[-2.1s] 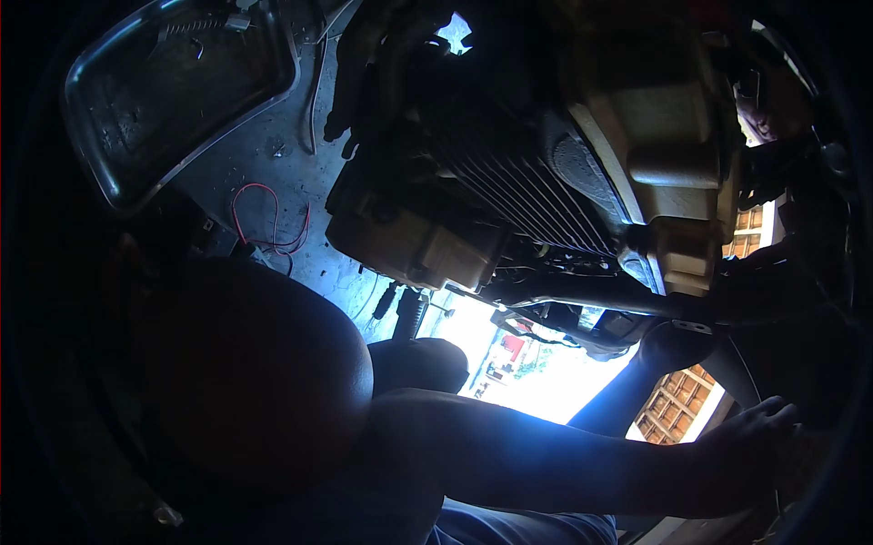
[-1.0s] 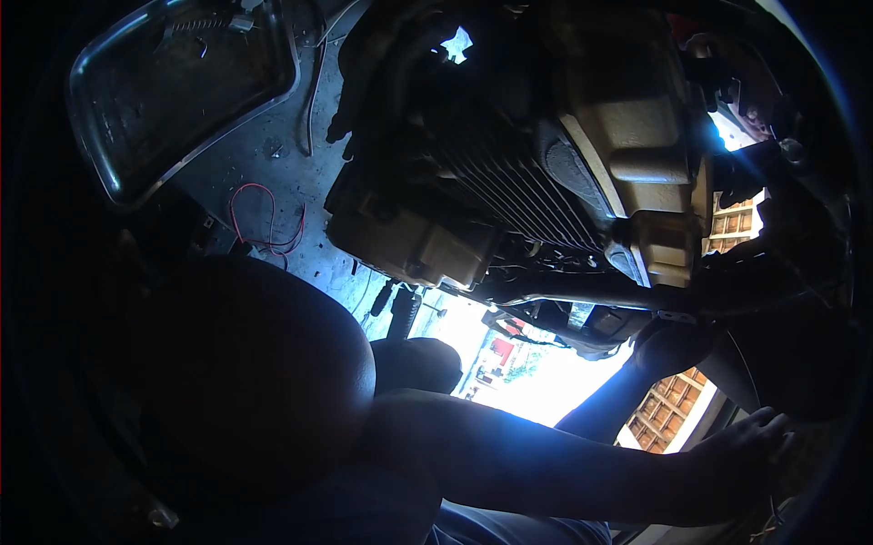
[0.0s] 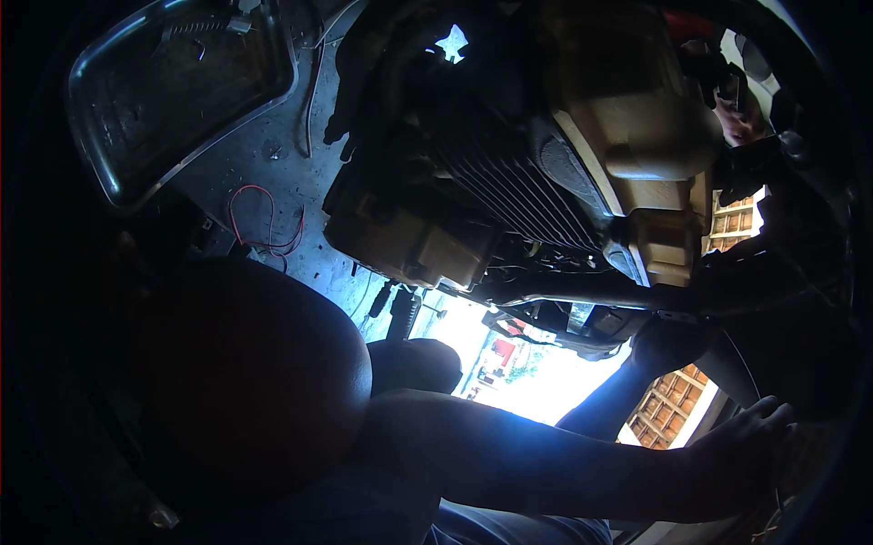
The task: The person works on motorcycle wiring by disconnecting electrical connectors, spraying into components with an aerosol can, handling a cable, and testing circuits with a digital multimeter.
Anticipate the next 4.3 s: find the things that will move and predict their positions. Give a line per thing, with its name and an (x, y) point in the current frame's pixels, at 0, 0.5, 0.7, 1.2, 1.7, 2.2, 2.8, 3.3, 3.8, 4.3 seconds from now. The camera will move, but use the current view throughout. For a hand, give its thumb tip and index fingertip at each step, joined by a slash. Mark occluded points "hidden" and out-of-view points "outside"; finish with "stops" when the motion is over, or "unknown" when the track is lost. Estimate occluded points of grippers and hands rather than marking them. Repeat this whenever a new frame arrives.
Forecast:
black control cable: (749, 371) (714, 371) (697, 370) (648, 368) (632, 393) (593, 428) (589, 409) (582, 380) (590, 377) (561, 369)
left hand: (767, 471)/(778, 444) (738, 434)/(758, 407) (720, 429)/(740, 406) (639, 408)/(648, 371) (624, 408)/(630, 385) (630, 439)/(590, 399) (576, 422)/(579, 409) (586, 425)/(543, 409) (617, 413)/(540, 409) (568, 409)/(515, 403)
right hand: (676, 312)/(695, 312) (667, 341)/(685, 336) (628, 361)/(639, 346) (555, 383)/(562, 374) (552, 381)/(559, 381) (506, 425)/(521, 415) (505, 409)/(521, 401) (501, 382)/(509, 373) (504, 380)/(517, 366) (504, 380)/(512, 362)

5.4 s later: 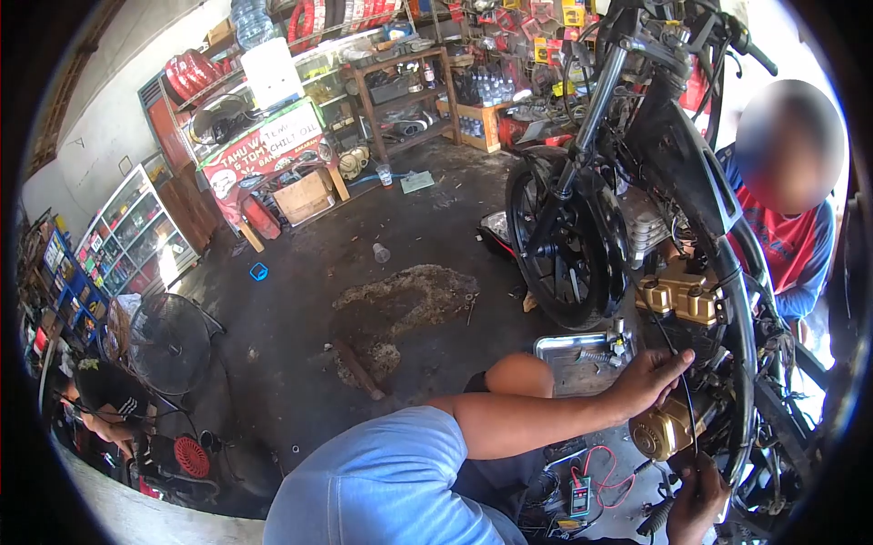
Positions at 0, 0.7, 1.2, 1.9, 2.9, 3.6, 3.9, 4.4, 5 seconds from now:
black control cable: (678, 365) (673, 391) (673, 392) (672, 394) (671, 395) (673, 396) (670, 401) (691, 425) (718, 408)
left hand: (689, 352)/(670, 388) (698, 438)/(671, 451) (694, 443)/(670, 453) (693, 447)/(672, 453) (691, 449)/(671, 457) (693, 448)/(672, 455) (694, 448)/(669, 457) (682, 445)/(687, 434) (692, 381)/(684, 381)
right hand: (691, 477)/(697, 449) (688, 470)/(689, 451) (689, 471)/(690, 449) (687, 470)/(685, 456) (687, 468)/(684, 458) (690, 467)/(685, 457) (683, 470)/(689, 457) (699, 479)/(749, 449) (710, 476)/(783, 453)

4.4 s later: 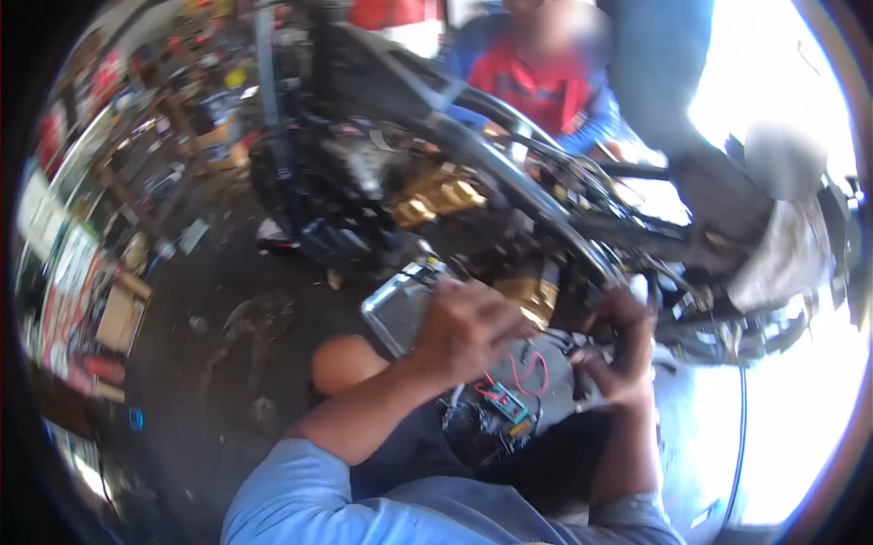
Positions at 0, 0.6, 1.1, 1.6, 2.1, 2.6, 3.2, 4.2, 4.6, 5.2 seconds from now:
black control cable: (511, 311) (526, 281) (502, 275) (494, 273) (484, 281) (461, 288) (476, 276) (505, 278) (501, 282) (512, 300)
left hand: (523, 331)/(518, 319) (472, 274)/(468, 277) (461, 265)/(456, 270) (468, 268)/(460, 270) (476, 275)/(465, 277) (510, 301)/(491, 300) (484, 277)/(467, 277) (480, 275)/(474, 275) (483, 278)/(476, 279) (505, 302)/(492, 293)
right hand: (566, 353)/(603, 295) (580, 341)/(655, 275) (546, 352)/(607, 290) (526, 347)/(562, 279) (530, 331)/(590, 254) (526, 349)/(528, 310) (527, 330)/(566, 271) (534, 346)/(538, 302) (508, 344)/(508, 328) (560, 313)/(559, 303)

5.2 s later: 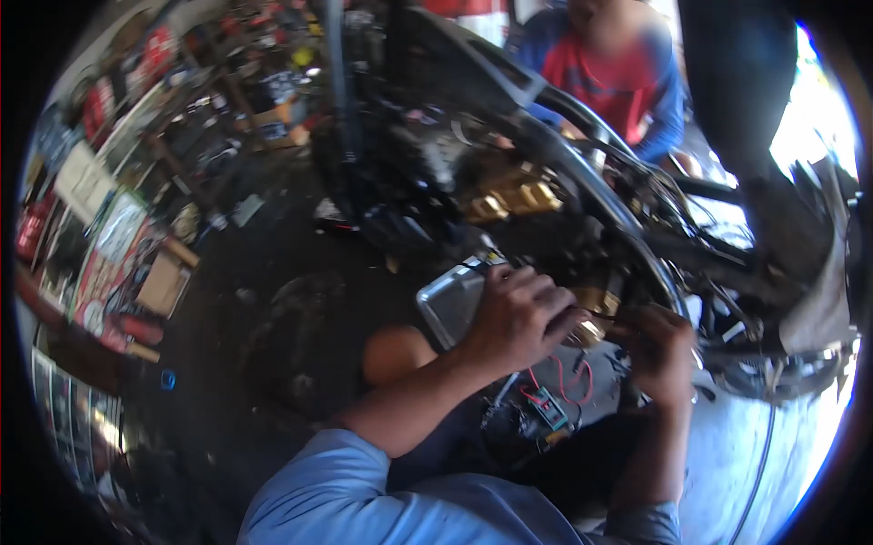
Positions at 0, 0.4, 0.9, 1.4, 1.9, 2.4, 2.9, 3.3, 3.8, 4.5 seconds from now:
black control cable: (580, 311) (647, 171) (701, 225) hidden hidden hidden hidden hidden hidden hidden
left hand: (573, 313)/(562, 302) (533, 256)/(514, 203) (522, 156)/(481, 105) (574, 166)/(573, 124) (584, 188)/(597, 153) (540, 184)/(520, 141) (491, 180)/(466, 155) (481, 169)/(452, 141) (493, 182)/(494, 183) (535, 232)/(511, 200)
right hand: (624, 329)/(625, 319) (762, 301)/(751, 311) (743, 315)/(749, 318) (692, 363)/(702, 337) (687, 368)/(693, 345) (650, 387)/(647, 357) (822, 327)/(834, 318) unknown

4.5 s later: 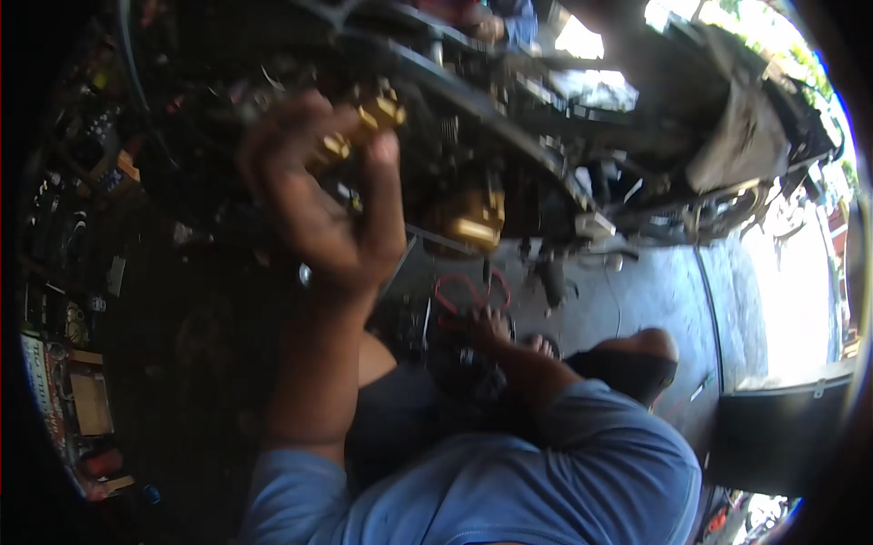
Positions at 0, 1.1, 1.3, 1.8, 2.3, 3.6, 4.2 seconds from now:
digital multimeter with test leads: (464, 328) (541, 280) (534, 300) (528, 305) (535, 316) (562, 223) (564, 227)
left hand: (386, 143)/(342, 112) (531, 260)/(530, 232) (545, 274)/(521, 241) (545, 289)/(525, 256) (542, 285)/(521, 256) (537, 221)/(518, 218) (545, 217)/(531, 213)
right hand: (469, 322)/(474, 304) (545, 284)/(539, 239) (552, 287)/(540, 234) (533, 311)/(518, 262) (530, 315)/(517, 270) (581, 278)/(563, 211) (588, 285)/(567, 214)

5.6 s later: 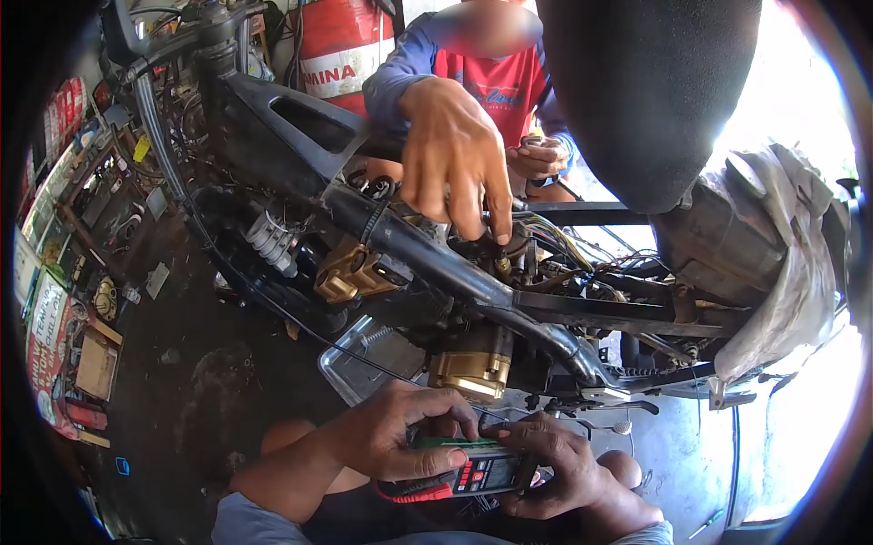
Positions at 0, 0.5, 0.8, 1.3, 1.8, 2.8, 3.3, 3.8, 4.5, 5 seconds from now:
left hand: (460, 464)/(470, 431) (457, 462)/(467, 434) (458, 463)/(469, 434) (459, 464)/(468, 434) (459, 461)/(466, 429) (455, 468)/(465, 441) (460, 475)/(465, 444) (472, 476)/(477, 445) stops
right hand: (499, 499)/(503, 435) (503, 493)/(507, 438) (502, 494)/(506, 439) (500, 493)/(503, 440) (498, 495)/(503, 438) (495, 498)/(503, 442) (497, 501)/(503, 449) (501, 506)/(509, 454) (503, 498)/(503, 455) (497, 500)/(499, 449)

